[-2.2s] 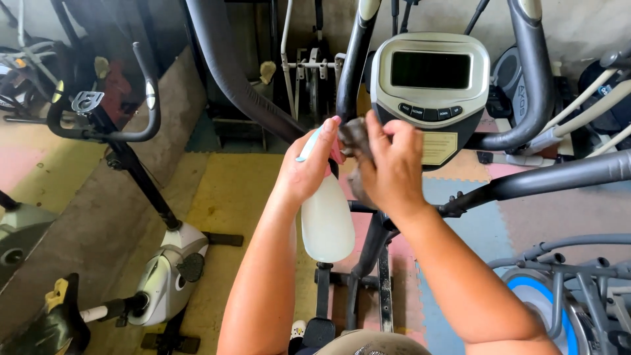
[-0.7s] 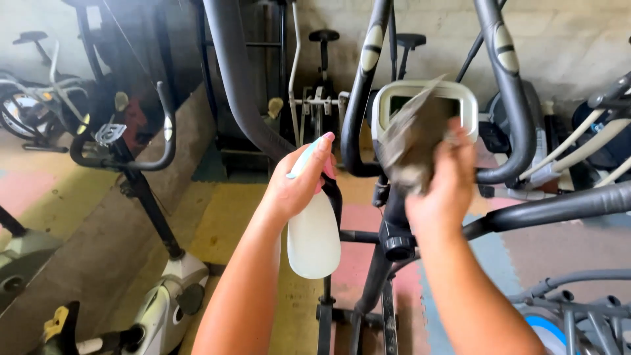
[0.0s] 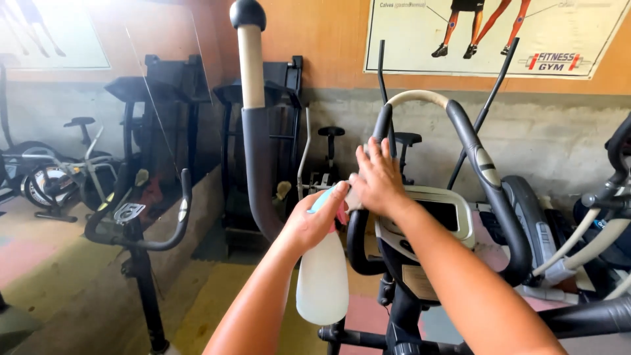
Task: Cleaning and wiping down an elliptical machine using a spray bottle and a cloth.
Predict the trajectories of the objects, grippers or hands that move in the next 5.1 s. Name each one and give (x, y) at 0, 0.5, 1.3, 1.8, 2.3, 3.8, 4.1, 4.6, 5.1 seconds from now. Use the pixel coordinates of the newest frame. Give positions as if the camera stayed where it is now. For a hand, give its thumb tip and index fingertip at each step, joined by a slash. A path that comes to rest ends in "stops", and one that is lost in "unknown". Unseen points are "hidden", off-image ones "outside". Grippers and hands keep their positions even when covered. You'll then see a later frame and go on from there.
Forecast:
white spray bottle with blue and pink trigger: (322, 268) (308, 243) (303, 237) (304, 236) (304, 239) (309, 239) (328, 239) (334, 244) (339, 253)
gray cleaning cloth: (355, 192) (352, 185) (352, 181) (350, 200) (365, 149) (368, 149) (378, 174) (395, 217) (420, 190)
left hand: (343, 185)/(344, 214) (347, 158)/(338, 192) (353, 156)/(337, 191) (347, 154)/(338, 187) (351, 156)/(337, 192) (362, 159)/(338, 196) (385, 161)/(359, 197) (397, 167)/(367, 199) (398, 180)/(368, 213)
right hand: (351, 178)/(358, 148) (350, 197)/(342, 187) (347, 195)/(339, 178) (345, 217)/(342, 217) (348, 179)/(343, 176) (354, 168)/(371, 153) (345, 242)/(344, 227) (379, 243)/(402, 208) (403, 213)/(424, 185)

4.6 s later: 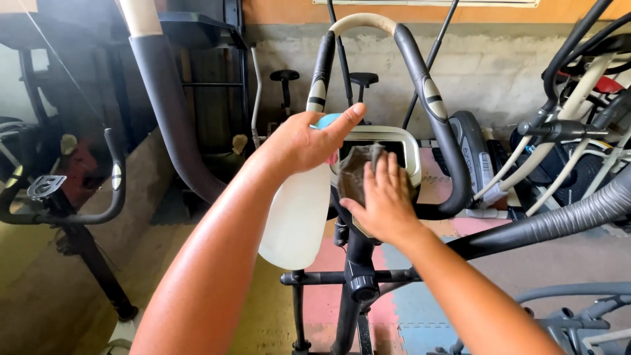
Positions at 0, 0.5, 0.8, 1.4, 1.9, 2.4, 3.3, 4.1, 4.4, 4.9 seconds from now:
white spray bottle with blue and pink trigger: (298, 202) (303, 212) (309, 213) (347, 214) (365, 220) (366, 220) (363, 205) (349, 230) (347, 267) (355, 346)
gray cleaning cloth: (359, 170) (383, 141) (354, 130) (455, 163) (428, 132) (449, 161) (420, 109) (432, 121) (448, 190) (492, 253)
left hand: (363, 112)/(331, 152) (364, 128)/(332, 167) (372, 128)/(344, 161) (417, 137)/(378, 169) (442, 152)/(394, 183) (441, 152)/(397, 183) (437, 135)/(391, 168) (420, 154)/(393, 181) (433, 197)/(407, 216) (428, 286)/(410, 302)
right hand: (343, 198)/(365, 160) (367, 165)/(387, 135) (337, 166)/(360, 132) (455, 185)/(463, 159) (431, 142)/(443, 111) (443, 185)/(469, 144) (419, 124)/(443, 87) (430, 121)/(435, 116) (452, 189)/(462, 172) (480, 258)/(496, 228)

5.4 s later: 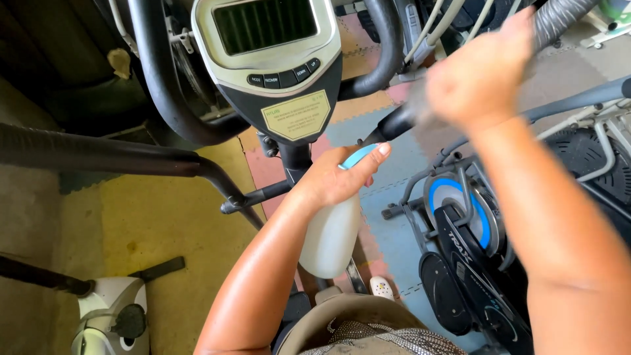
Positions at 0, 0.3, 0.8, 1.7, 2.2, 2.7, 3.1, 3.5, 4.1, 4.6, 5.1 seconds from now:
white spray bottle with blue and pink trigger: (333, 221) (350, 203) (360, 198) (338, 202) (326, 226) (337, 212) (404, 177) (420, 172) (418, 160) (405, 165) (389, 158)
gray cleaning cloth: (439, 91) (436, 94) (486, 57) (452, 86) (372, 148) (446, 103) (476, 68) outside (486, 96) (488, 77) (476, 76)
left hand: (387, 149)/(373, 170) (401, 130)/(384, 157) (408, 123)/(388, 149) (371, 131)/(359, 161) (348, 156)/(341, 180) (375, 146)/(364, 166) (458, 122)/(439, 125) (482, 120)/(461, 123) (465, 89)/(460, 89) (435, 105)/(429, 117) (419, 100)/(414, 115)
right hand: (448, 75)/(457, 84) (411, 102)/(427, 85) (456, 68)/(464, 52) (413, 85)/(434, 86) (358, 150)/(366, 148) (431, 95)/(442, 91) (459, 70)/(519, 34) outside (543, 76)/(515, 65) (434, 106)/(451, 65) (418, 94)/(429, 88)

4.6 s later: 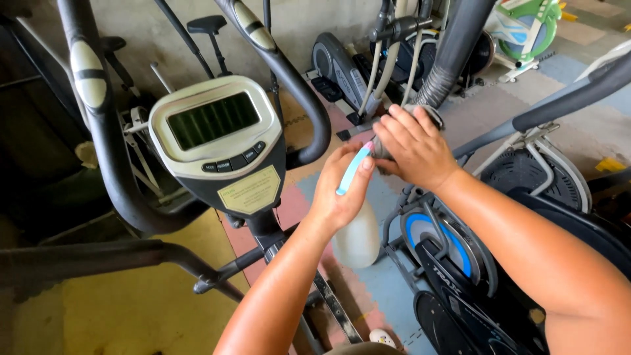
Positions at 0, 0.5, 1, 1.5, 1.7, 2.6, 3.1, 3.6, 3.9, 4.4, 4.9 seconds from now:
white spray bottle with blue and pink trigger: (356, 217) (340, 213) (365, 200) (398, 173) (407, 154) (434, 149) (431, 143) (428, 141) (423, 140) (394, 164) (363, 247)
gray cleaning cloth: (409, 128) (401, 126) (431, 65) outside outside outside outside outside outside outside (407, 47)
left hand: (369, 161)/(368, 170) (353, 160)/(355, 171) (388, 144)/(383, 157) (425, 115)/(420, 122) (441, 82)/(434, 89) (464, 72)/(448, 97) (441, 49)/(439, 77) (446, 36)/(440, 79) (437, 35)/(431, 78) (397, 72)/(400, 109) (380, 194)/(376, 199)
right hand: (372, 157)/(377, 122) (358, 147)/(366, 140) (401, 107)/(406, 78) outside (438, 2)/outside outside outside outside outside outside unknown

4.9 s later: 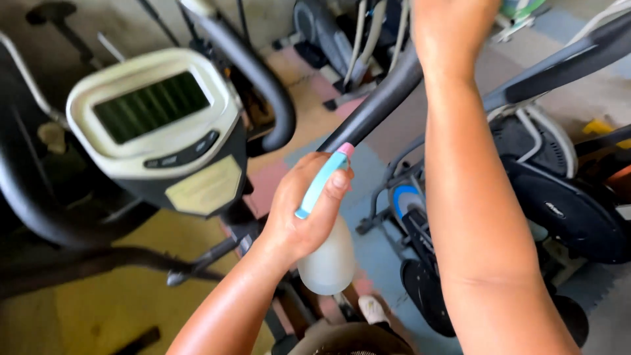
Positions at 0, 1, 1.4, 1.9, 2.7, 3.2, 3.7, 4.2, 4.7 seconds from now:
white spray bottle with blue and pink trigger: (326, 235) (259, 325) (234, 326) (256, 298) (231, 309) (208, 326) (207, 324) (214, 321) (214, 319)
gray cleaning cloth: outside (295, 209) (272, 209) (266, 206) (258, 203) (245, 251) (201, 228) (213, 225) (216, 226)
left hand: (346, 175)/(344, 177) (267, 279)/(269, 280) (249, 281)/(244, 275) (271, 260)/(253, 255) (237, 273)/(229, 253) (202, 288)/(205, 285) (203, 290)/(205, 296) (209, 285)/(212, 290) (212, 281)/(215, 281)

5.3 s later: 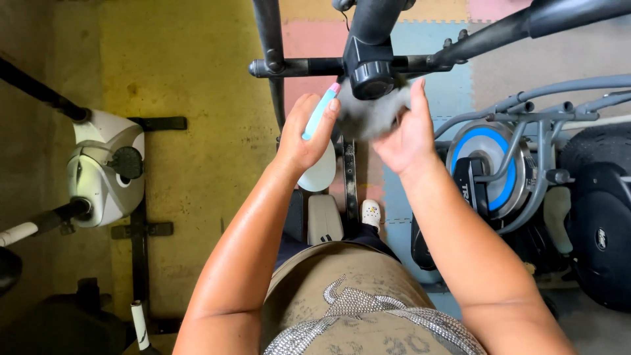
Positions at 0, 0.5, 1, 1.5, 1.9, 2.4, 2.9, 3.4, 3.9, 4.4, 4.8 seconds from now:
white spray bottle with blue and pink trigger: (317, 148) (308, 152) (336, 150) (340, 143) (340, 140) (344, 138) (339, 135) (339, 134) (322, 144) (328, 138) (321, 138)
gray cleaning cloth: (373, 110) (371, 109) (386, 77) (378, 60) (376, 57) (421, 85) (369, 49) (373, 55) (358, 55) (357, 48) (362, 45)
left hand: (334, 104)/(325, 118) (326, 105)/(325, 107) (366, 112)/(363, 99) (366, 100)/(364, 82) (364, 96)/(362, 84) (358, 87)/(364, 89) (357, 83)/(361, 83) (358, 82)/(363, 81) (331, 92)/(335, 83) (343, 89)/(346, 78) (336, 89)/(338, 86)
right hand: (419, 82)/(375, 78) (396, 83)/(373, 85) (388, 93)/(391, 71) (378, 83)/(386, 57) (377, 77)/(383, 55) (433, 80)/(418, 72) (376, 76)/(372, 54) (371, 76)/(373, 56) (361, 80)/(358, 60) (359, 74)/(355, 60) (353, 85)/(350, 73)

